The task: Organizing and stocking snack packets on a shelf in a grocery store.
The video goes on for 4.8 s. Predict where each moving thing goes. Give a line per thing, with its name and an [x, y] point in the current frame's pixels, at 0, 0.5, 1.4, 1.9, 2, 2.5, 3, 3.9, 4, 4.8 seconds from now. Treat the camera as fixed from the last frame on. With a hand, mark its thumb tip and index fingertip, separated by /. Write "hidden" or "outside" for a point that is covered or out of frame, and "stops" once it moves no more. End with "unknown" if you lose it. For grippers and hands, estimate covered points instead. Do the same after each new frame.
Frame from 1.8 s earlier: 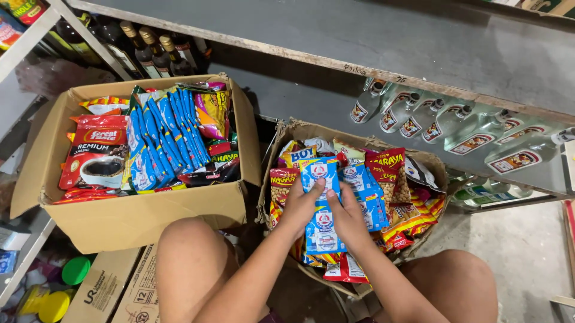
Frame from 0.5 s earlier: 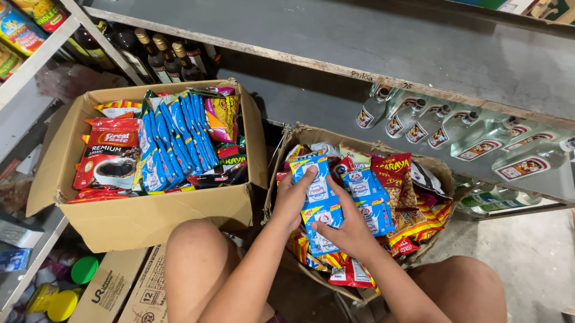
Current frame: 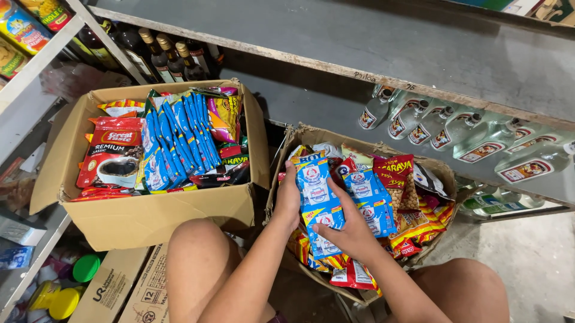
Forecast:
stack of blue milk sachets: [320, 206] [321, 205] [323, 195] [323, 191] [322, 191] [322, 191] [321, 191] [330, 189] [330, 189] [418, 161]
left hand: [288, 163]/[311, 168] [291, 164]/[312, 166] [313, 171]/[315, 165] [316, 174]/[311, 163] [316, 173]/[312, 163] [314, 174]/[312, 163] [317, 180]/[312, 164] [324, 187]/[322, 167] [324, 191]/[322, 167] [405, 162]/[401, 131]
right hand: [313, 229]/[326, 181] [328, 232]/[331, 178] [312, 233]/[334, 181] [317, 230]/[335, 183] [316, 229]/[334, 183] [315, 228]/[334, 182] [315, 224]/[336, 182] [321, 226]/[339, 184] [321, 225]/[339, 182] [390, 208]/[430, 148]

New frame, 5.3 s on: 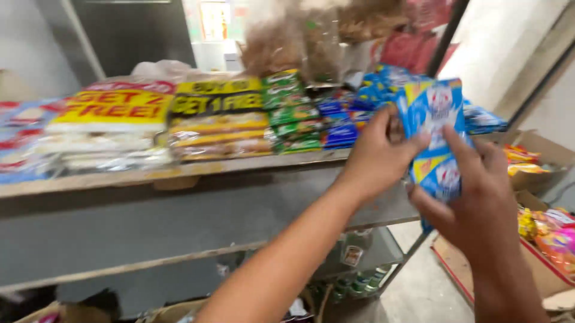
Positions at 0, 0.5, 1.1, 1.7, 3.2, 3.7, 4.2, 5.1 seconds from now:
stack of blue milk sachets: [437, 144] [471, 75] [464, 94] [412, 112] hidden hidden hidden hidden
left hand: [427, 137]/[418, 115] [451, 62]/[442, 49] [451, 112]/[441, 93] [348, 214]/[346, 181] outside outside outside outside
right hand: [414, 189]/[452, 129] [458, 86]/[468, 62] [449, 103]/[442, 95] [364, 211]/[354, 180] outside outside outside outside

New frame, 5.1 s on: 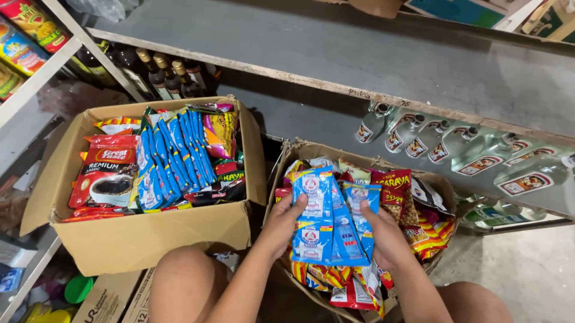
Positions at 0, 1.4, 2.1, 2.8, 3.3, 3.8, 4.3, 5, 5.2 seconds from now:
stack of blue milk sachets: [331, 220] [365, 201] [319, 207] [349, 216] [336, 219] [353, 200] [392, 207] [364, 223] [357, 225]
left hand: [304, 196]/[315, 197] [364, 242]/[359, 218] [311, 179]/[318, 180] [352, 232]/[352, 217] [323, 190]/[327, 182] [343, 219]/[336, 205] [368, 255]/[355, 223] [339, 236]/[347, 205] [348, 222]/[347, 207]
right hand: [363, 203]/[349, 203] [378, 180]/[368, 177] [345, 227]/[327, 213] [380, 183]/[354, 184] [355, 218]/[343, 211] [369, 221]/[374, 216] [429, 188]/[430, 186] [383, 207]/[391, 193] [367, 203]/[374, 188]

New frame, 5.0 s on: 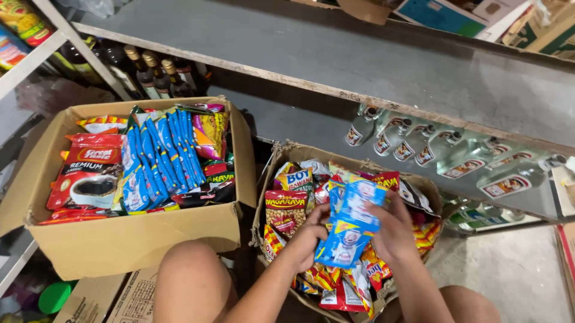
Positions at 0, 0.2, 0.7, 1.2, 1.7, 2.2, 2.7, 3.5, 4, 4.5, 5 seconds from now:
stack of blue milk sachets: [352, 223] [344, 224] [335, 221] [347, 219] [350, 226] [355, 224] [354, 224] [357, 226] [347, 228] [349, 221] [347, 221]
left hand: [328, 237]/[335, 206] [336, 222]/[335, 208] [332, 213]/[329, 203] [342, 225]/[341, 220] [349, 249]/[348, 228] [353, 256]/[350, 233] [355, 264]/[354, 231] [357, 244]/[350, 234] [341, 222]/[345, 224] [335, 217]/[338, 214] [334, 216]/[336, 204]
right hand: [370, 207]/[378, 194] [355, 204]/[362, 189] [338, 209]/[347, 196] [360, 198]/[353, 196] [359, 197]/[353, 193] [374, 194]/[361, 194] [381, 194]/[355, 194] [375, 191]/[357, 199] [362, 203]/[356, 197] [350, 224]/[373, 199] [343, 232]/[369, 196]

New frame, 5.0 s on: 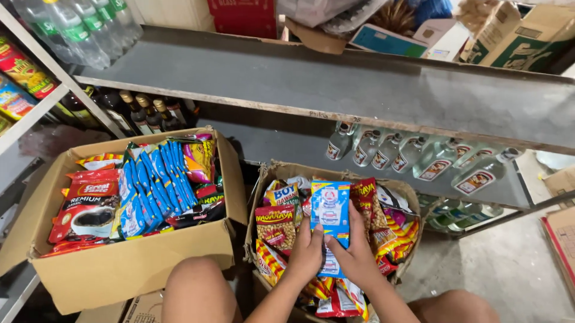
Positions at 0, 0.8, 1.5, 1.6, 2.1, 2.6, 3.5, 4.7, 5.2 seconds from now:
stack of blue milk sachets: [330, 226] [341, 228] outside outside outside outside outside hidden hidden
left hand: [320, 225]/[322, 214] [332, 226]/[324, 209] outside outside outside outside outside [157, 196]/[112, 205] [146, 200]/[129, 200]
right hand: [329, 238]/[349, 202] [335, 253]/[357, 208] [558, 187]/outside outside outside outside outside [182, 187]/[190, 195] [160, 187]/[178, 181]

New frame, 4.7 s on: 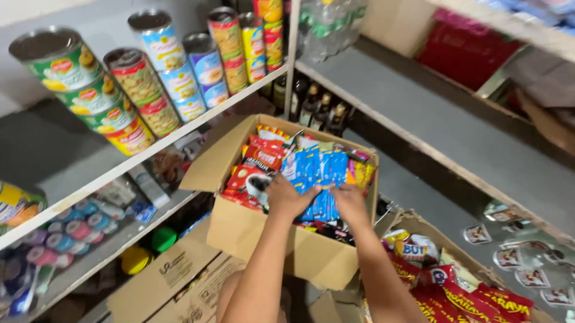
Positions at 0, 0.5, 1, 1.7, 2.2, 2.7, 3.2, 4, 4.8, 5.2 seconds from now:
bunch of blue milk sachets: [315, 179] [316, 179] [354, 192] [480, 316] outside [485, 317] [481, 319] [466, 304] [459, 318] outside
left hand: [317, 188]/[276, 172] [303, 183]/[286, 174] [319, 185]/[322, 171] [455, 298]/[452, 274] outside/[465, 298] [457, 295]/[442, 255] [449, 315]/[437, 290] [464, 282]/[461, 276] [467, 293]/[466, 289] outside
right hand: [331, 187]/[331, 196] [320, 180]/[333, 181] [392, 202]/[386, 198] outside [515, 320]/[470, 297] [526, 321]/[489, 297] [497, 313]/[485, 303] [474, 322]/[481, 315] outside [500, 312]/[487, 296]

